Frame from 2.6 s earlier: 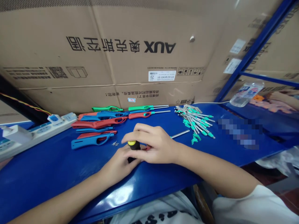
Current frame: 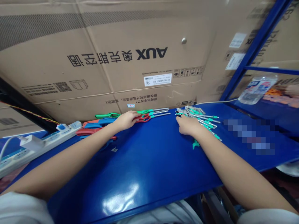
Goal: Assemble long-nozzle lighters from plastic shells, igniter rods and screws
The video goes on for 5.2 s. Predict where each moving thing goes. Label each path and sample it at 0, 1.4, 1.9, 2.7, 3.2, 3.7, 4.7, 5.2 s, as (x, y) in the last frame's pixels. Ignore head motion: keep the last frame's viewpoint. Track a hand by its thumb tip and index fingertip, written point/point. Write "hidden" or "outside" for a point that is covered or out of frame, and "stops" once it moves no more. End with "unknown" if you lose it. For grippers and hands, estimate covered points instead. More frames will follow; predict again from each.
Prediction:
blue shell half (cover): (113, 121) (113, 121) (113, 121) (114, 121) (110, 115) (142, 140) (147, 137) (147, 137)
blue shell half (base): (113, 122) (113, 122) (113, 122) (114, 123) (110, 116) (143, 143) (147, 140) (147, 139)
red lighter shell: (106, 131) (106, 131) (106, 131) (106, 131) (106, 131) (106, 131) (114, 128) (104, 119)
left hand: (139, 119)/(142, 117) (148, 126)/(147, 115) (116, 118)/(118, 115) (106, 124)/(112, 118) (105, 119)/(104, 113) (138, 146)/(141, 140) (117, 133)/(119, 128) (98, 120)/(101, 116)
right hand: (181, 127)/(177, 120) (181, 127)/(177, 121) (176, 125)/(177, 121) (160, 128)/(161, 128) (160, 128)/(159, 128) (150, 148)/(143, 135) (155, 141)/(158, 143) (154, 140)/(157, 142)

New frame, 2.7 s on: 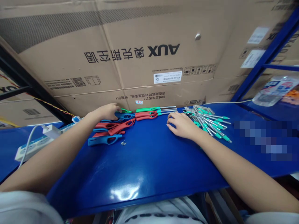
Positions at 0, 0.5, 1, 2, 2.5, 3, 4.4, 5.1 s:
blue shell half (cover): (123, 116) (120, 110) (151, 136) (155, 133) (154, 133) (154, 133) (152, 131) (149, 129)
blue shell half (base): (123, 118) (120, 111) (151, 138) (155, 136) (155, 135) (155, 136) (153, 133) (153, 136)
red lighter shell: (122, 127) (122, 127) (122, 127) (124, 123) (114, 114) (113, 116) stops
blue lighter shell: (104, 141) (104, 141) (104, 141) (104, 141) (104, 141) hidden (104, 133) (104, 133)
left hand: (115, 118)/(121, 113) (115, 114)/(114, 108) (146, 141)/(149, 136) (126, 128)/(127, 123) (109, 115)/(111, 111) unknown
right hand: (168, 125)/(168, 125) (167, 125)/(166, 126) (158, 144)/(152, 131) (162, 137)/(165, 139) (162, 137)/(164, 139) (162, 137)/(165, 139) (161, 137)/(162, 137) (159, 130)/(161, 132)

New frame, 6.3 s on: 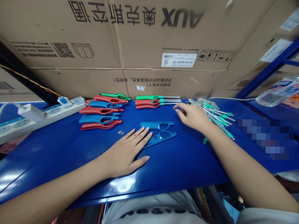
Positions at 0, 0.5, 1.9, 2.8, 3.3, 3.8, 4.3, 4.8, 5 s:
blue shell half (base): (160, 138) (160, 138) (160, 138) (160, 138) (149, 141) (151, 140) stops
igniter rod with wires: hidden hidden hidden (157, 132) (154, 139) (153, 142) stops
left hand: (149, 158)/(154, 135) (148, 153)/(153, 135) (146, 149)/(153, 135) (144, 137)/(147, 127) (146, 141)/(148, 139) (146, 146)/(148, 143) (148, 144)/(148, 144) (151, 148)/(150, 146) (149, 147)/(149, 146)
right hand: (177, 111)/(174, 110) (198, 114)/(199, 109) (212, 116)/(210, 115) (158, 136)/(156, 135) (154, 142)/(153, 140) (159, 142)/(153, 141) (161, 141)/(156, 141) (162, 145)/(158, 143) (161, 144)/(156, 143)

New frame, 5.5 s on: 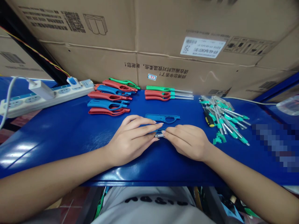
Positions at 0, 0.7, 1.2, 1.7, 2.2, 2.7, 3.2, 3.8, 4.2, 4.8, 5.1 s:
blue shell half (base): (160, 133) (163, 132) (164, 132) (169, 134) (169, 133) (169, 134) (169, 136) (169, 137) (169, 137) (167, 136) (164, 136)
igniter rod with wires: (161, 136) (161, 134) (170, 126) (179, 132) (182, 134) (181, 134) (183, 138) (181, 137) (182, 138) (180, 137) (172, 137)
left hand: (156, 139)/(160, 137) (160, 140)/(158, 139) (152, 134)/(161, 122) (158, 132)/(163, 129) (160, 133)/(164, 131) (159, 132)/(161, 131) (160, 135)/(162, 133) (159, 136)/(162, 134) (160, 137)/(163, 135) (158, 135)/(160, 133) (157, 135)/(160, 135)
right hand: (170, 139)/(164, 135) (170, 137)/(159, 135) (176, 128)/(166, 125) (181, 135)/(174, 130) (185, 136)/(185, 136) (184, 135)/(185, 136) (187, 140)/(187, 143) (188, 137)/(189, 142) (188, 137)/(189, 142) (178, 140)/(177, 135) (168, 141)/(165, 137)

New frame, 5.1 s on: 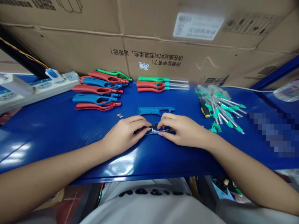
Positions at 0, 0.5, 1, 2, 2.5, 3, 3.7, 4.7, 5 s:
right hand: (161, 134)/(159, 131) (159, 133)/(160, 131) (160, 132)/(158, 131) (161, 130)/(159, 130) (163, 131)/(159, 131) (163, 131)/(161, 128) (169, 135)/(164, 131) (166, 130)/(168, 132) (169, 135)/(167, 135)

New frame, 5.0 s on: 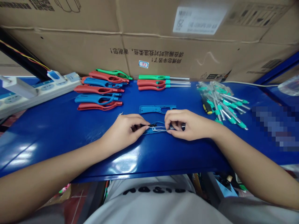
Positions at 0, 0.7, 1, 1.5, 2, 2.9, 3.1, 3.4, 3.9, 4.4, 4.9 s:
igniter rod with wires: (170, 129) (166, 130) (164, 129) (160, 130) (161, 131) (163, 132) (163, 132) (174, 129) (173, 128) stops
left hand: (149, 127)/(152, 128) (149, 126)/(153, 127) (148, 126)/(153, 125) (149, 128)/(154, 128) (145, 137)/(153, 123) (145, 136)/(156, 129) (143, 137)/(158, 130) (141, 138)/(156, 130) (140, 137)/(158, 132) (142, 136)/(158, 132) (143, 136)/(159, 131)
right hand: (171, 133)/(170, 133) (167, 142)/(168, 139) (164, 133)/(167, 135) (159, 128)/(157, 128) (161, 127)/(160, 127) (161, 128)/(162, 129) (161, 127)/(163, 129) (173, 132)/(172, 130) (175, 134)/(170, 132) (173, 132)/(168, 131) (169, 132)/(169, 130)

